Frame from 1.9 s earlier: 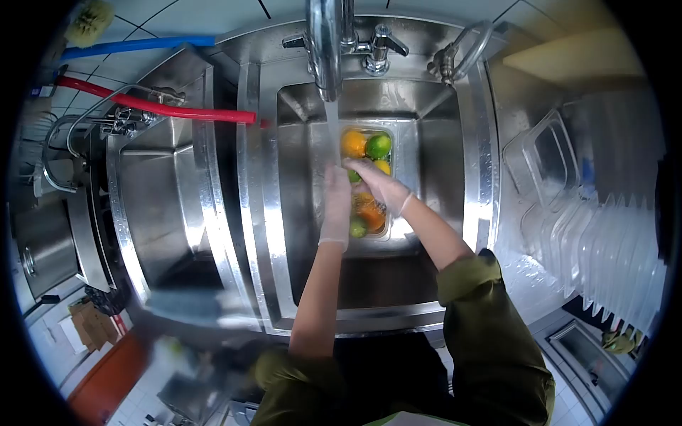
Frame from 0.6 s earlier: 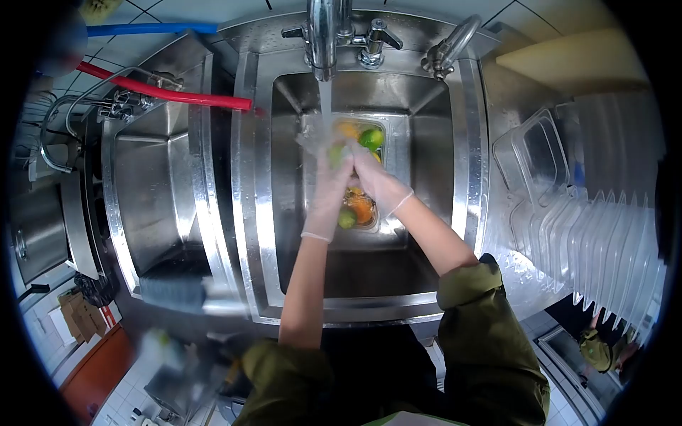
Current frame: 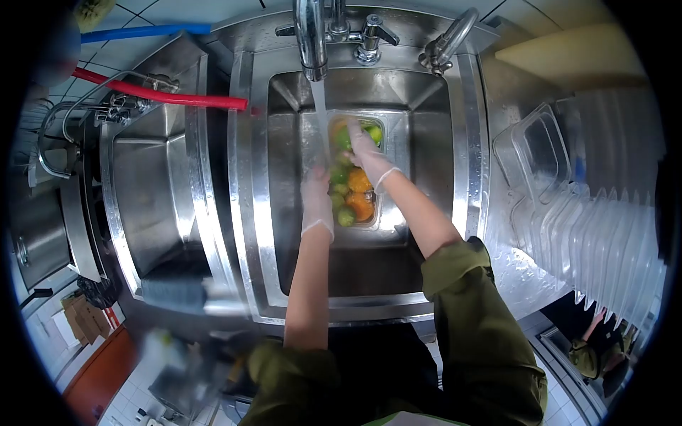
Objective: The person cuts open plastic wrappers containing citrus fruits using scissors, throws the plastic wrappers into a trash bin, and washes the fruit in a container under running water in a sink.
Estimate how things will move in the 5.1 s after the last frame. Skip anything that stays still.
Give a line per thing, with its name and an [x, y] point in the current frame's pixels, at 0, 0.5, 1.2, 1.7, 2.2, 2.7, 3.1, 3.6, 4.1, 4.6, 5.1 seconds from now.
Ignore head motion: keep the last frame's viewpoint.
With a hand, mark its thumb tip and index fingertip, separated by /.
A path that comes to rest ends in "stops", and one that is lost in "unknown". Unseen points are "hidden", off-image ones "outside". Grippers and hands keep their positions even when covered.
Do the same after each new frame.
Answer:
green lime: hidden [338, 169] [332, 168] [325, 167] [319, 170] [314, 172] [310, 174] [357, 150] [325, 164] [358, 149] [358, 149]
left hand: [309, 170]/[315, 166] [313, 179]/[319, 176] [318, 145]/[328, 144] [313, 156]/[327, 152] [335, 165]/[343, 164] [333, 162]/[341, 162] [296, 159]/[305, 161] [335, 161]/[338, 161] [314, 144]/[320, 142] [342, 194]/[335, 184] [332, 201]/[333, 196]
right hand: [351, 119]/[344, 135] [338, 184]/[330, 168] [330, 150]/[322, 160] [321, 160]/[321, 159] [335, 172]/[345, 179] [350, 183]/[347, 169] [350, 148]/[349, 142] [349, 148]/[353, 141] [326, 148]/[314, 155] [355, 149]/[356, 157] [357, 196]/[354, 194]

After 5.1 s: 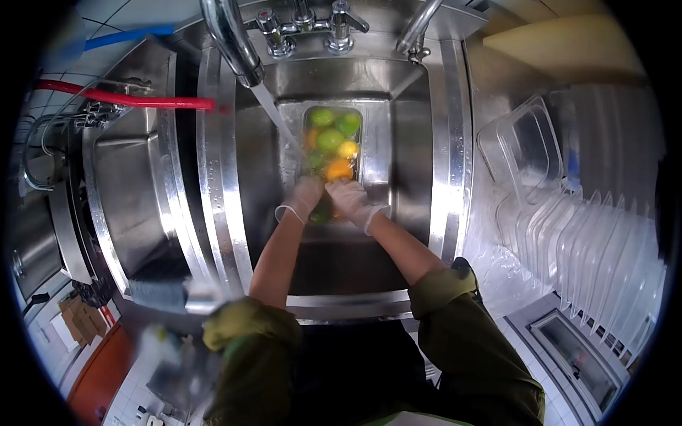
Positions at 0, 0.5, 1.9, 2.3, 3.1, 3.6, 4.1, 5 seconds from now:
green lime: [321, 209] [330, 166] [300, 146] [312, 137] [338, 171] hidden hidden [344, 170]
green lime: hidden hidden hidden hidden [315, 180] [309, 169] [296, 167] [314, 162]
left hand: [311, 194]/[312, 189] [339, 171]/[328, 152] [311, 129]/[305, 121] [308, 138]/[316, 136] [320, 193]/[314, 176] [301, 144]/[311, 148] [289, 139]/[307, 138] [320, 197]/[320, 190]
right hand: [334, 189]/[331, 187] [336, 146]/[319, 152] [318, 123]/[292, 136] [323, 129]/[311, 152] [338, 174]/[341, 173] [318, 162]/[315, 159] [294, 149]/[291, 153] [361, 174]/[370, 177]

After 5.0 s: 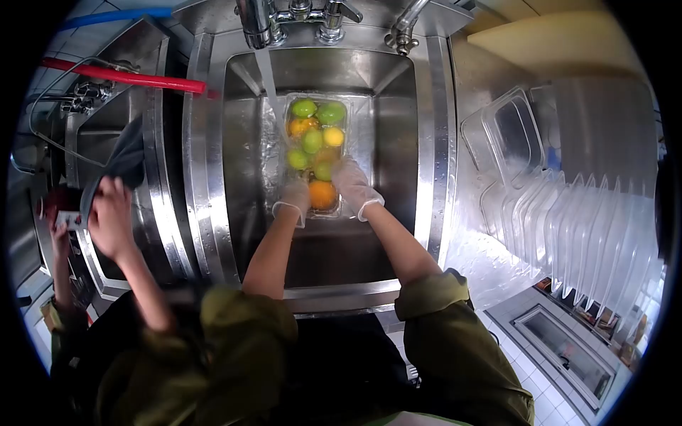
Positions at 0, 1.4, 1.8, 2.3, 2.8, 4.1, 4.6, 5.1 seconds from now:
orange: [322, 194] [324, 179] [324, 186] [325, 195] stops
left hand: [303, 190]/[302, 183] [314, 166]/[324, 164] [308, 174]/[309, 177] [328, 169]/[315, 152] [317, 152]/[316, 152] [312, 148]/[321, 145] [325, 181]/[317, 157] [321, 170]/[310, 147]
right hand: [344, 166]/[353, 169] [314, 184]/[323, 169] [310, 197]/[319, 182] [346, 171]/[346, 164] [331, 160]/[323, 144] [320, 152]/[317, 149] [316, 140]/[309, 128] [307, 141]/[300, 125]

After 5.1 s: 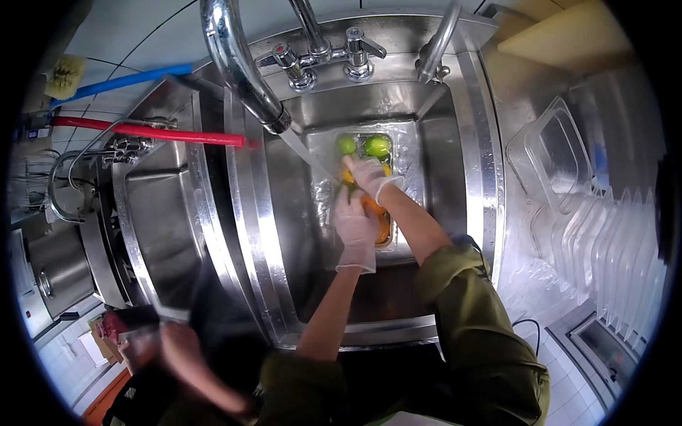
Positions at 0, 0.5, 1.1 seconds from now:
orange: [351, 173] [369, 180] [363, 190]
left hand: [372, 206]/[359, 184] [352, 180]/[349, 173] [355, 169]/[354, 168]
right hand: [355, 177]/[347, 161] [358, 178]/[360, 170] [367, 175]/[353, 181]

